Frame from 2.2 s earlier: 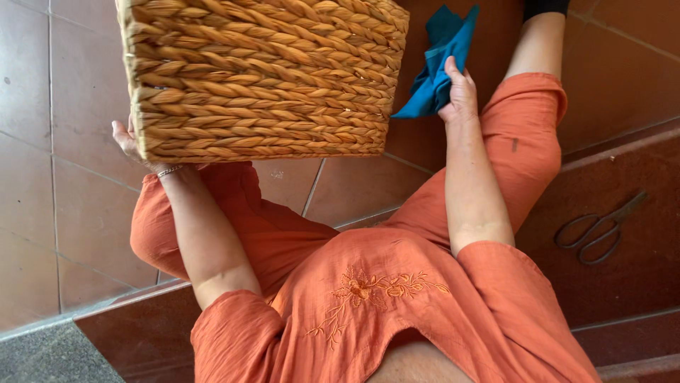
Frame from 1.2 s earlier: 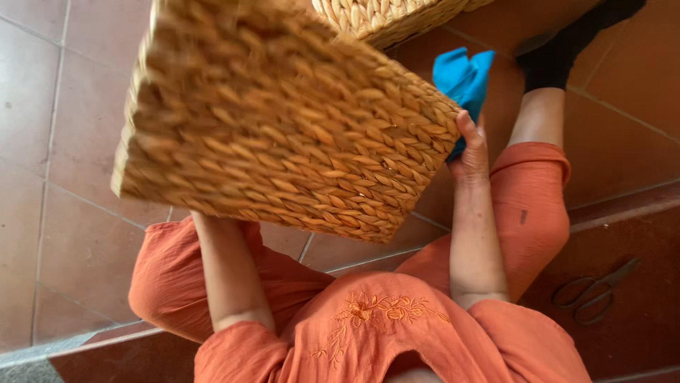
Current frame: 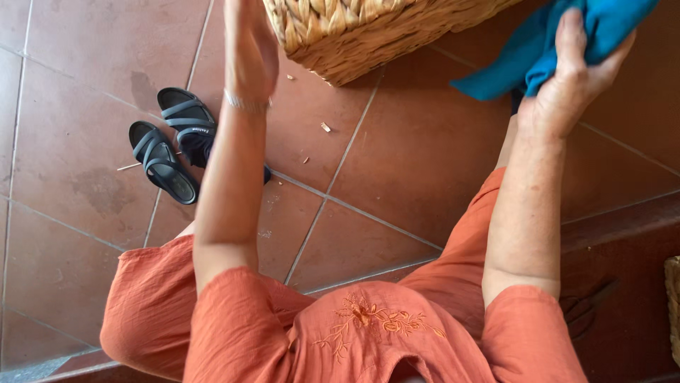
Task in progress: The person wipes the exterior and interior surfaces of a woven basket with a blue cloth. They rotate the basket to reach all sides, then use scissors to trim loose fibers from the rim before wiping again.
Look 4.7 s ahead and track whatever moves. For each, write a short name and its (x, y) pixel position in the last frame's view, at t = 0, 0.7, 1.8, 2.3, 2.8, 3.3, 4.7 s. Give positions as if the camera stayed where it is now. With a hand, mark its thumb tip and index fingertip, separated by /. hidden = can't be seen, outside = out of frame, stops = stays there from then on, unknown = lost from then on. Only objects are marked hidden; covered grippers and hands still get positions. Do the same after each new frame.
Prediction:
woven rectangular basket: (372, 23) (350, 28) (330, 10) outside stops
woven rectangular basket: (674, 309) (674, 309) (674, 309) (674, 309) (655, 289) (639, 271) (554, 226)
blue cloth: (558, 45) (463, 61) (496, 125) (575, 208) (653, 260) outside outside
left hand: outside (334, 46)/(304, 31) (333, 61)/(301, 35) (285, 102)/(264, 67) (312, 148)/(306, 135) (328, 152)/(326, 139) (556, 201)/(575, 186)
right hand: (569, 28)/(610, 3) (458, 32)/(466, 22) (485, 126)/(495, 125) (568, 213)/(598, 201) unknown

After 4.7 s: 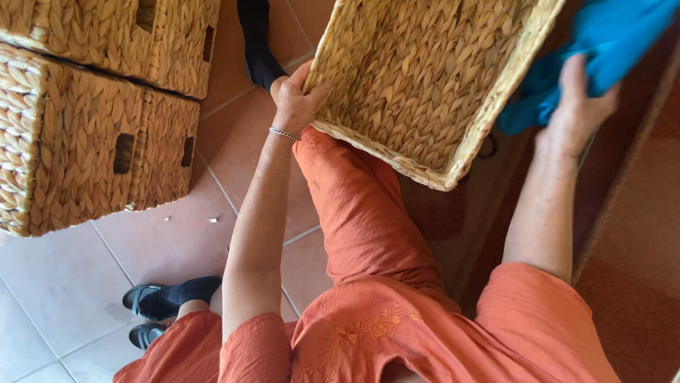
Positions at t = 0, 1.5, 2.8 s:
woven rectangular basket: (425, 74) (296, 164) (285, 244)
blue cloth: (595, 55) (302, 160) (510, 68)
left hand: (328, 82)/(326, 62) (198, 276)/(191, 261) (188, 252)/(186, 248)
right hand: (572, 56)/(594, 45) (288, 200)/(285, 171) (484, 128)/(486, 101)

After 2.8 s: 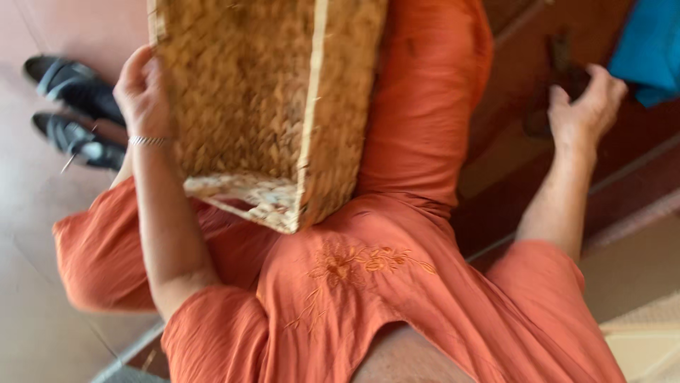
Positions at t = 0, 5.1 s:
woven rectangular basket: (266, 106) (290, 114)
dark metal scissors: (561, 77) (601, 64)
left hand: (159, 60)/(157, 52) (295, 101)/(301, 80)
right hand: (561, 100)/(591, 73) (581, 35)/(595, 41)

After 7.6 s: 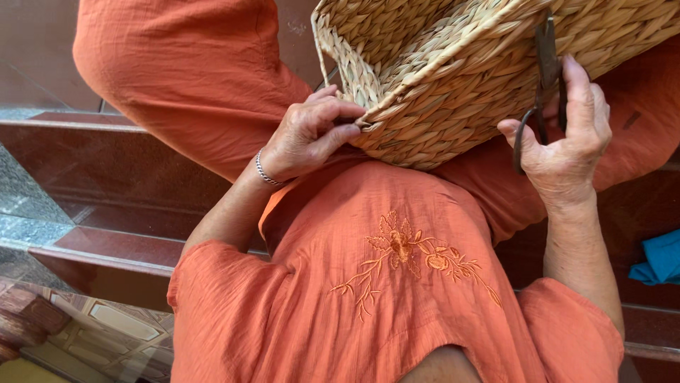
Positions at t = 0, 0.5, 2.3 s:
woven rectangular basket: (467, 64) (481, 55) outside
blue cloth: (659, 260) (659, 260) outside
dark metal scissors: (545, 94) (528, 86) (665, 254)
left hand: (356, 130)/(363, 114) (363, 97)/(361, 83) outside
right hand: (494, 127)/(569, 66) (476, 104)/(550, 42) outside

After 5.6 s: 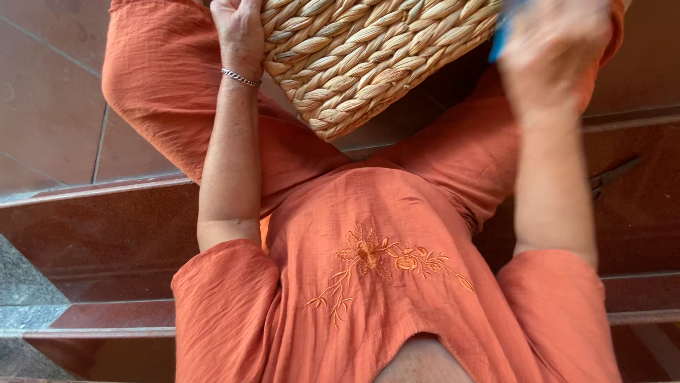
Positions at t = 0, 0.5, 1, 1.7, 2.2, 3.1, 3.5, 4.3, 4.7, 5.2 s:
woven rectangular basket: (367, 51) (368, 34) (382, 11) outside outside outside outside (406, 16) (372, 49) (409, 16)
blue cloth: (504, 30) (310, 124) outside outside (305, 30) outside (329, 24) (359, 44) (338, 76) (315, 109)
left hand: outside/(261, 14) outside/(251, 3) outside/(252, 3) outside outside outside outside outside outside/(255, 1) outside
right hand: (508, 24)/(500, 3) (343, 143)/(317, 124) unknown

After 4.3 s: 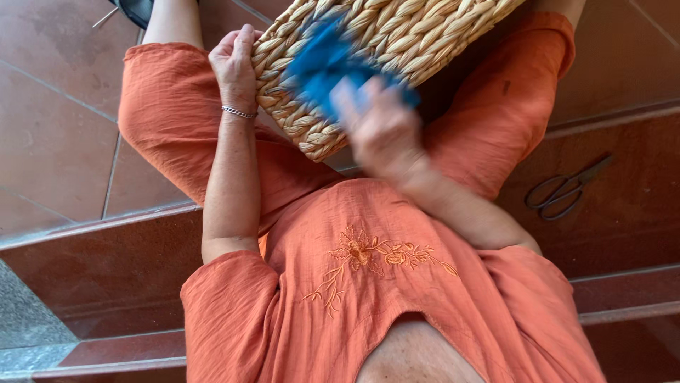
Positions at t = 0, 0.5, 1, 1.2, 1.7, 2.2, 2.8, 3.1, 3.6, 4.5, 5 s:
woven rectangular basket: (377, 48) (352, 77) (378, 47) (357, 61) (373, 22) outside outside outside (392, 6) outside outside
blue cloth: (335, 72) (319, 99) (302, 127) (370, 89) (519, 6) outside (394, 36) outside outside (300, 70) hidden
left hand: (247, 28)/(262, 38) (232, 28)/(249, 46) (223, 20)/(259, 30) (245, 27)/(258, 35) outside outside outside outside outside outside outside

